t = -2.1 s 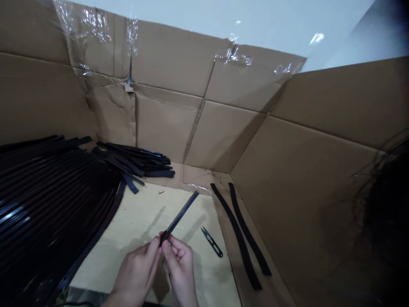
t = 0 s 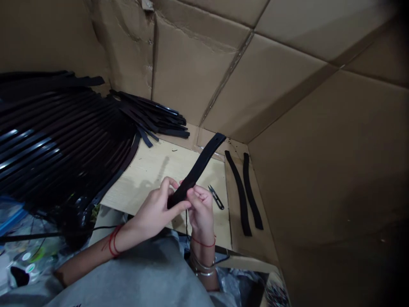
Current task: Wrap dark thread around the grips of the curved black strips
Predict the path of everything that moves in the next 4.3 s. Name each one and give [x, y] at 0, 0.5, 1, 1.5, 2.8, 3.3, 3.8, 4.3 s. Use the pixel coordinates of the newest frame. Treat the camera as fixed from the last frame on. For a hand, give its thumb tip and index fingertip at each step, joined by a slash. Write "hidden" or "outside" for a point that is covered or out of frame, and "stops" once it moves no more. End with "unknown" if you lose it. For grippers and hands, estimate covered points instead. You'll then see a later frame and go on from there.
curved black strip: [181, 192] [183, 182] [185, 181] [178, 187] [183, 192] [183, 188] [182, 184] [187, 181]
dark thread: [187, 219] [181, 204] [188, 218] [181, 221] [190, 221] [189, 221] [184, 221] [187, 218]
left hand: [188, 199]/[181, 193] [178, 190]/[179, 193] [179, 181]/[179, 197] [175, 184]/[170, 205] [176, 180]/[184, 211] [180, 186]/[176, 212] [178, 186]/[176, 204] [183, 177]/[178, 198]
right hand: [187, 189]/[182, 190] [184, 188]/[180, 184] [180, 184]/[178, 179] [180, 189]/[177, 187] [187, 193]/[179, 186] [186, 192]/[181, 184] [182, 189]/[177, 187] [186, 185]/[183, 193]

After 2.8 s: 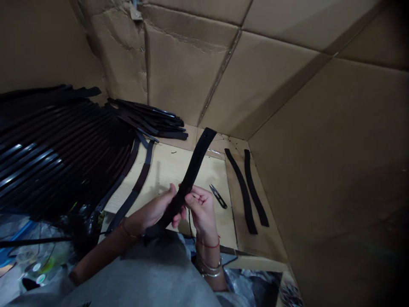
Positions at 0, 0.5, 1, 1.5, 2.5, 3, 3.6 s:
curved black strip: [182, 193] [181, 189] [180, 185] [185, 182] [180, 189] [183, 194] [184, 184]
left hand: [175, 181]/[184, 212] [178, 187]/[177, 214] [176, 187]/[175, 206] [181, 178]/[178, 200] [172, 185]/[173, 215] [179, 190]/[174, 222] [182, 189]/[178, 203]
right hand: [185, 194]/[177, 187] [184, 192]/[179, 185] [180, 190]/[175, 189] [183, 186]/[181, 194] [183, 193]/[171, 192] [182, 200]/[173, 190] [184, 191]/[177, 188]

